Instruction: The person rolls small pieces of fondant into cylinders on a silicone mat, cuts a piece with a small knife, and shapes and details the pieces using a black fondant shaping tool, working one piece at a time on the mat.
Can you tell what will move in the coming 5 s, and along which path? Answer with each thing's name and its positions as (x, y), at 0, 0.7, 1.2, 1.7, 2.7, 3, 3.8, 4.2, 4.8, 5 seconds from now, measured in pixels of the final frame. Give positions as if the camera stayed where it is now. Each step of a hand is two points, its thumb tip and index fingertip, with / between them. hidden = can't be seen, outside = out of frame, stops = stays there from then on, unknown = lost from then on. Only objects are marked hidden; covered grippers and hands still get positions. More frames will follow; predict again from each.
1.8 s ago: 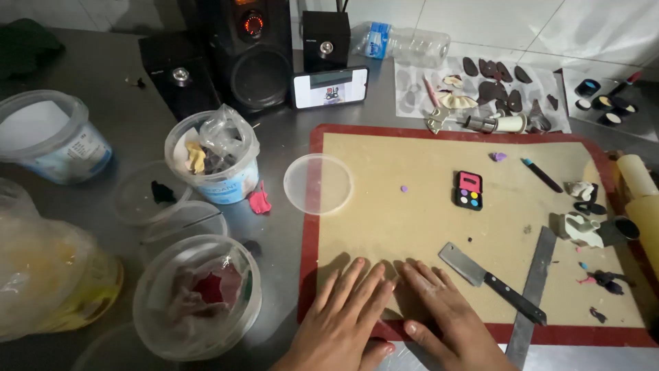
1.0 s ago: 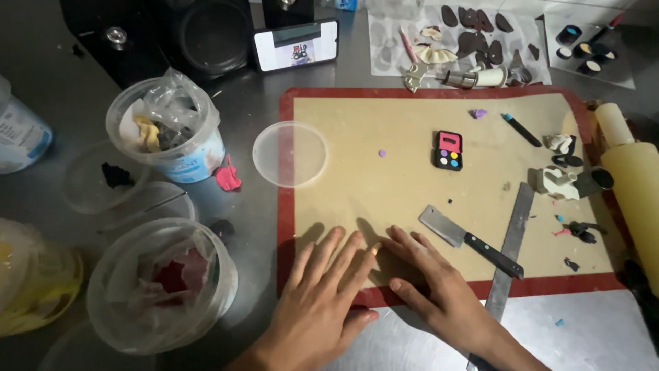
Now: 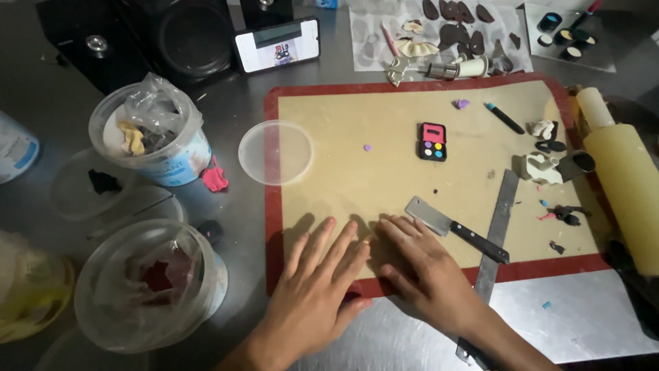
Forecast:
small cleaver knife with black handle: (455, 228) (455, 228) (455, 228) (439, 219) (443, 275) (425, 292) (400, 294) stops
short yellow fondant cylinder: (367, 241) (364, 245) (364, 243) (365, 241) (353, 266) (364, 276) (378, 283) (381, 280) stops
left hand: (369, 303)/(365, 243) (364, 298)/(355, 241) (365, 297)/(348, 243) (365, 295)/(356, 243) (351, 278)/(347, 263) (367, 281)/(355, 279) (378, 321)/(363, 292) (376, 332)/(373, 298) (379, 330)/(375, 293) (381, 330)/(377, 292)
right hand: (384, 269)/(382, 218) (375, 273)/(372, 225) (373, 284)/(368, 231) (439, 231)/(436, 197) (447, 288)/(445, 260) (425, 312)/(422, 265) (399, 308)/(398, 259) stops

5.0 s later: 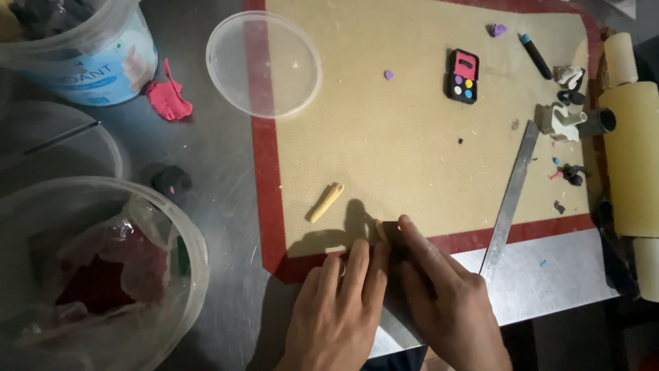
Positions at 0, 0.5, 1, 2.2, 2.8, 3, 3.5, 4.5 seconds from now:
small cleaver knife with black handle: (397, 245) (395, 247) (399, 245) (390, 251) (404, 256) (406, 256) (438, 227) (428, 231)
short yellow fondant cylinder: (381, 232) (377, 231) (382, 231) (379, 224) (363, 226) (368, 230) (363, 221) (350, 209)
left hand: (377, 290)/(374, 248) (377, 293)/(369, 264) (376, 288)/(371, 250) (374, 284)/(370, 248) (353, 241)/(352, 231) (355, 238)/(360, 231) (355, 243)/(355, 227) (198, 338)/(361, 272)
right hand: (404, 266)/(408, 218) (402, 270)/(402, 222) (406, 266)/(406, 217) (393, 279)/(399, 225) (406, 278)/(415, 223) (406, 277)/(416, 227) (434, 244)/(444, 201) (578, 362)/(469, 267)

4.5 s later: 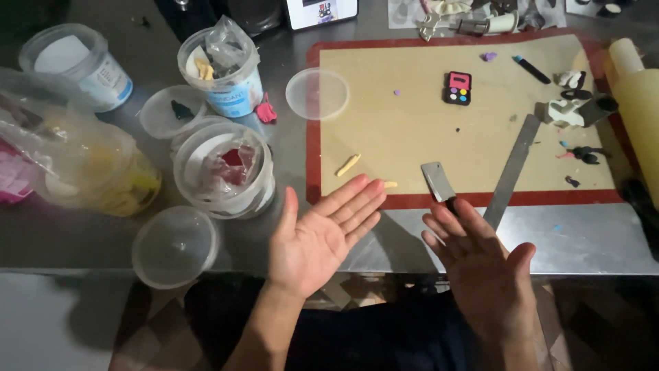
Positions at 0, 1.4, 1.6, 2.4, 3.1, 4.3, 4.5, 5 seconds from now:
small cleaver knife with black handle: (446, 196) (446, 196) (446, 196) (439, 192) (461, 191) (477, 183) (436, 176) (396, 164)
longer yellow fondant cylinder: (349, 165) (349, 165) (349, 165) (351, 161) hidden (377, 152) (376, 156) (375, 158)
left hand: (287, 186)/(367, 179) (221, 285)/(308, 278) outside/(298, 357) (348, 173)/(345, 163) (419, 121)/(414, 89) (370, 119)/(370, 102) (363, 177)/(361, 145) (364, 178)/(365, 154)

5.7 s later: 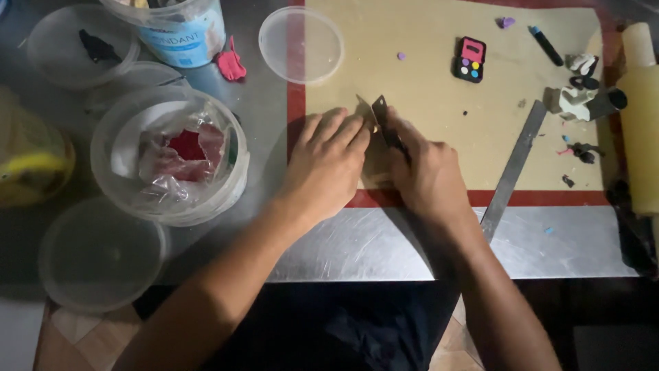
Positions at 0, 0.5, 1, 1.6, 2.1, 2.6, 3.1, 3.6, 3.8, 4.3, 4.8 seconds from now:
small cleaver knife with black handle: (391, 134) (436, 142) (429, 144) (426, 145) (424, 145) (424, 147) (411, 148) (403, 142) (402, 143) (420, 145) (424, 147)
longer yellow fondant cylinder: (374, 130) (383, 140) (380, 139) (377, 138) (374, 147) (374, 144) (375, 142) (379, 142) (380, 139) (384, 133) (378, 135)
left hand: (358, 156)/(364, 125) (369, 158)/(381, 136) (375, 162)/(390, 136) (388, 141)/(385, 135) (371, 153)/(378, 145) (364, 154)/(387, 143) (377, 147)/(385, 129) (377, 145)/(385, 133) (377, 147)/(386, 137) (381, 147)/(388, 136) (378, 144)/(376, 132)
right hand: (395, 150)/(391, 107) (436, 156)/(441, 111) (431, 164)/(434, 114) (429, 167)/(432, 115) (425, 163)/(432, 115) (424, 163)/(430, 116) (418, 168)/(418, 120) (411, 163)/(405, 119) (411, 162)/(406, 119) (422, 158)/(416, 116) (431, 162)/(427, 121)

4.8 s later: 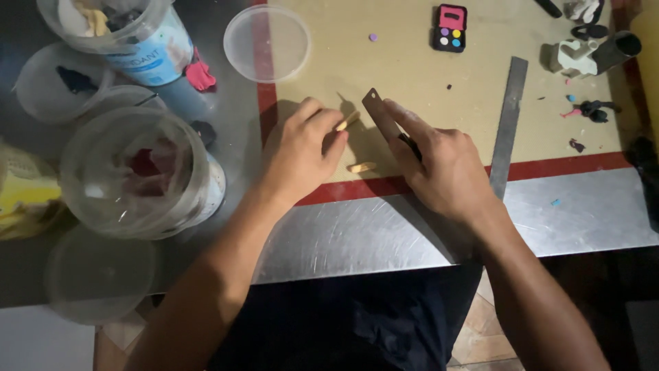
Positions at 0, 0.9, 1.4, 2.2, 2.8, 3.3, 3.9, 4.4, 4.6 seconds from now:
small cleaver knife with black handle: (392, 129) (355, 127) (388, 117) (380, 108) (373, 101) stops
longer yellow fondant cylinder: (347, 122) (342, 126) (330, 138) hidden hidden hidden (346, 114) stops
left hand: (344, 132)/(341, 120) (339, 134)/(339, 121) (342, 136)/(328, 123) (336, 133)/(332, 115) (333, 145)/(334, 117) (329, 144)/(326, 110) (338, 149)/(334, 120) (345, 154)/(339, 114) (342, 154)/(338, 112)
right hand: (399, 144)/(390, 101) (369, 146)/(355, 102) (398, 129)/(389, 84) (348, 126)/(343, 108) (352, 156)/(346, 107) (349, 158)/(344, 110) (363, 150)/(362, 101) (354, 156)/(359, 114) (357, 156)/(360, 112)

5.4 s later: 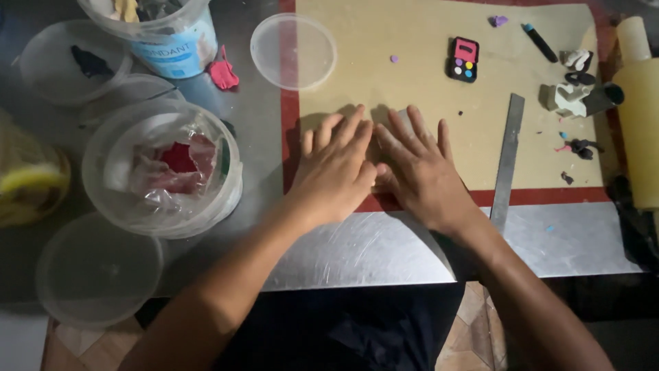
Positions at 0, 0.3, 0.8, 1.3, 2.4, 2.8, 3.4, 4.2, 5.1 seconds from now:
longer yellow fondant cylinder: (374, 129) (374, 128) (374, 131) hidden (379, 133) (374, 134) (356, 149) (372, 134) (376, 130)
left hand: (368, 164)/(365, 124) (366, 162)/(366, 124) (365, 169)/(367, 134) (355, 146)/(357, 111) (363, 162)/(370, 126) (362, 164)/(369, 130) (358, 156)/(364, 124) (361, 160)/(370, 124) (376, 134)/(378, 128)
right hand: (379, 168)/(380, 123) (378, 169)/(380, 124) (376, 173)/(381, 127) (366, 161)/(373, 119) (389, 176)/(392, 129) (378, 178)/(382, 128) (367, 179)/(371, 128) (388, 167)/(386, 134) (542, 81)/(551, 54)

